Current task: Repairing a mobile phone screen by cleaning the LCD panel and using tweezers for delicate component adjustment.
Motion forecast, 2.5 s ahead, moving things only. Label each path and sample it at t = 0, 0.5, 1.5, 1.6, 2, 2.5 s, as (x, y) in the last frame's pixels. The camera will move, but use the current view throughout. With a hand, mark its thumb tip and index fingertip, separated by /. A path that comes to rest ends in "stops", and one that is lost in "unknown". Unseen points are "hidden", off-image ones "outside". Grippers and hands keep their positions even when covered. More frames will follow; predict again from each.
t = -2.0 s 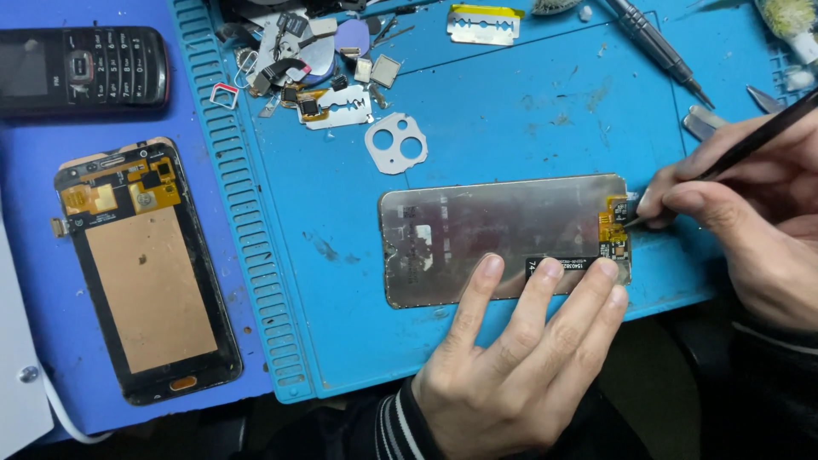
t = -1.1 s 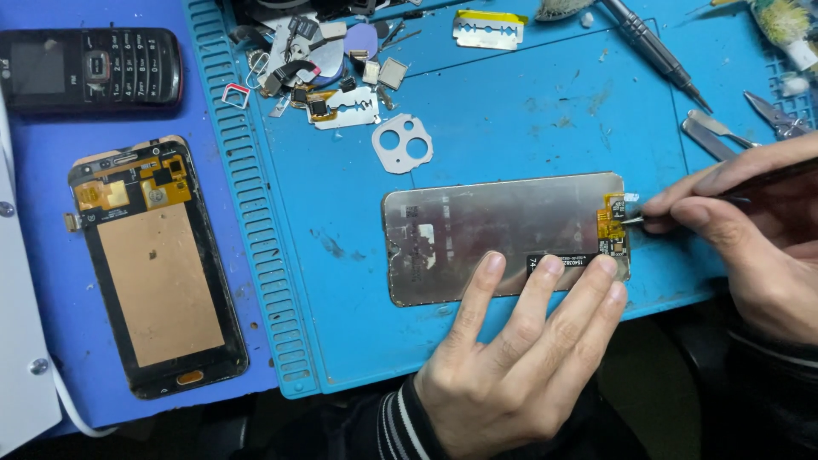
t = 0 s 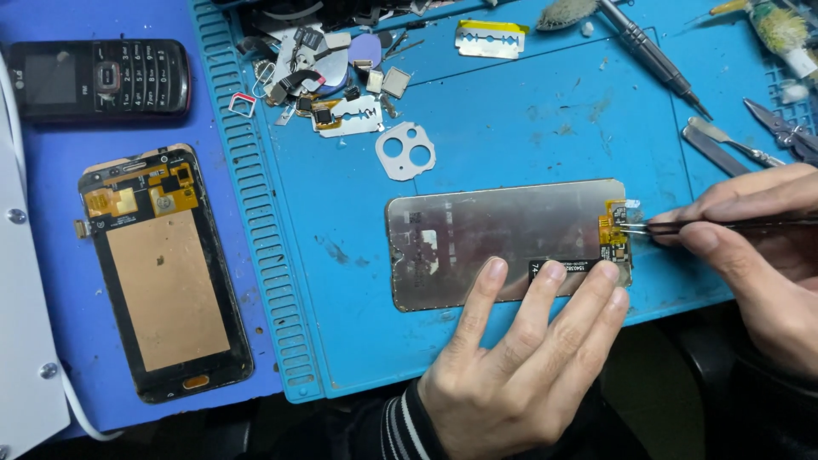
black tweezers: (729, 226) (656, 210) (697, 245) (696, 251) (719, 265) outside
left hand: (602, 325)/(623, 289) (618, 279)/(632, 271) (623, 309)/(652, 301) (618, 308)/(648, 302) (627, 316)/(651, 316) (642, 406)/(642, 364)
right hand: (698, 227)/(717, 202) (649, 198)/(624, 212) (656, 243)/(693, 241) (655, 249)/(686, 251) (690, 264)/(715, 262) (775, 262)/outside

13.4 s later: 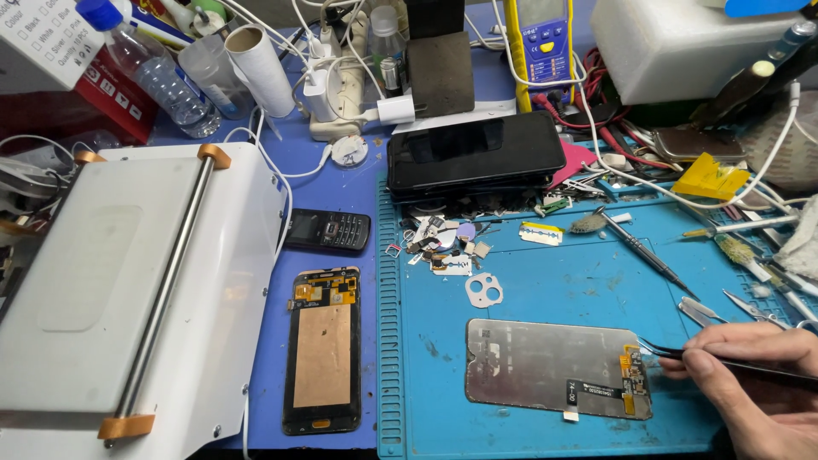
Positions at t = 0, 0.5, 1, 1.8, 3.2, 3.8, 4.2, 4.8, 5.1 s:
black tweezers: (729, 364) (731, 371) (741, 360) (721, 451) (713, 446) stops
right hand: (696, 355)/(696, 353) (699, 359)/(708, 353) (687, 357)/(722, 342) (684, 437)/(709, 446) outside/(726, 444) outside/(717, 442) outside/(718, 450) (705, 458)/(724, 441) (710, 452)/(727, 438)

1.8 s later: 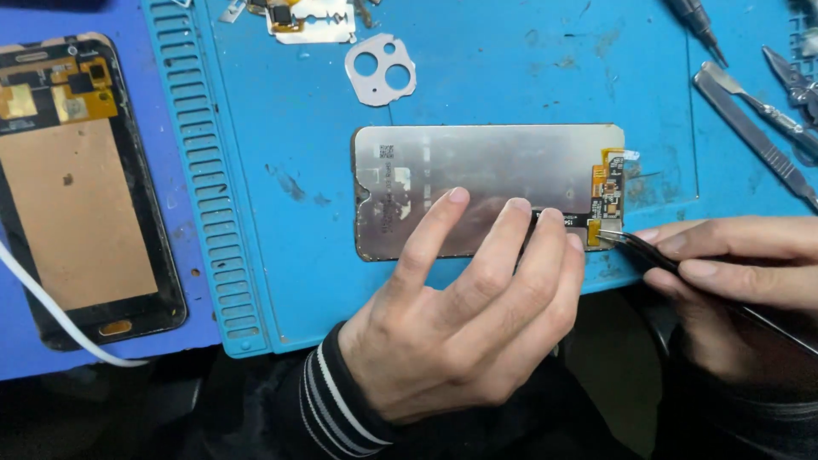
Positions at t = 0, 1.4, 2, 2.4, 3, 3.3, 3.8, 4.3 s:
black tweezers: (709, 287) (690, 273) (687, 275) (683, 277) (682, 270) (683, 269) (697, 235) (714, 222)
small yellow tape piece: (594, 233) (594, 233) (594, 233) (594, 233) (594, 233) (594, 233) (602, 210) (618, 193)
left hand: (561, 264)/(574, 234) (549, 241)/(561, 221) (547, 239)/(560, 222) (550, 242)/(562, 224) (549, 246)/(564, 222) (551, 246)/(566, 224) (554, 241)/(567, 220) (561, 249)/(570, 224)
right hand: (662, 267)/(697, 282) (674, 284)/(715, 276) (666, 288)/(707, 277) (659, 289)/(704, 285) (671, 282)/(711, 271) (679, 276)/(713, 265) (688, 232)/(720, 229) (713, 226)/(699, 225)

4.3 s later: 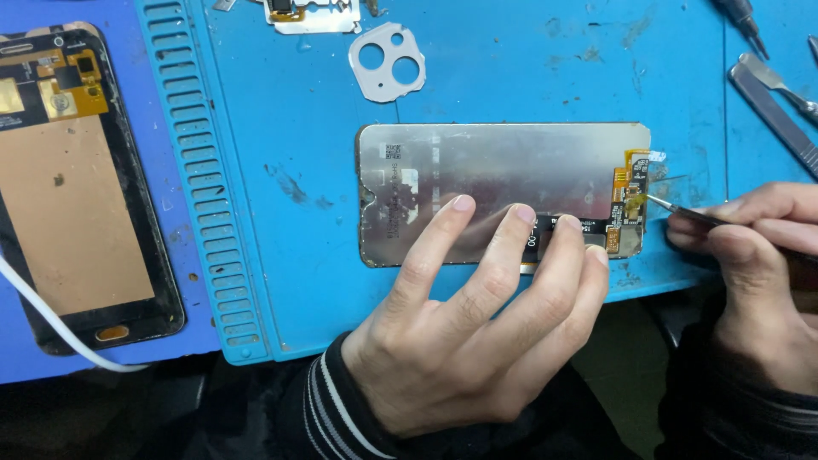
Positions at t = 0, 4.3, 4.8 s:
black tweezers: (735, 231) outside outside
right hand: (734, 237)/(718, 234) (731, 227)/(789, 213) (721, 244)/(784, 216)

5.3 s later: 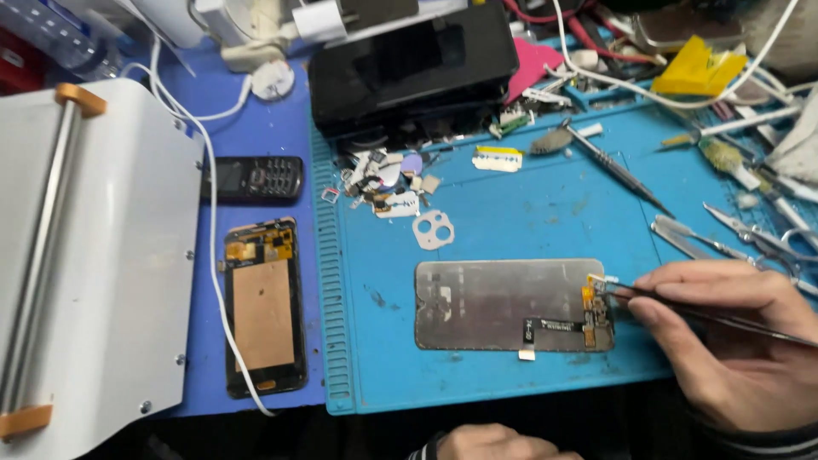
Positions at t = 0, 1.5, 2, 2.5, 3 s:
black tweezers: (709, 316) (662, 321) (658, 321) (664, 312) (671, 338)
left hand: (550, 456)/(574, 456) (532, 323)/(537, 305) (532, 321)/(538, 303) (532, 323)/(539, 304) (544, 327)/(536, 304)
right hand: (641, 310)/(686, 290) (656, 334)/(680, 324) (650, 331)/(673, 319) (651, 315)/(674, 313) (652, 345)/(659, 317)

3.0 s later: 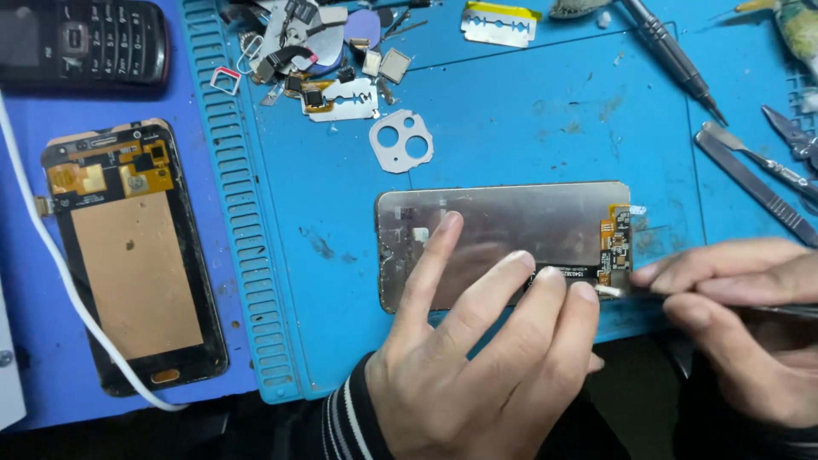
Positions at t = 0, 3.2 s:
left hand: (602, 332)/(593, 295) outside
right hand: (683, 306)/(710, 278) (621, 416)/(680, 409)

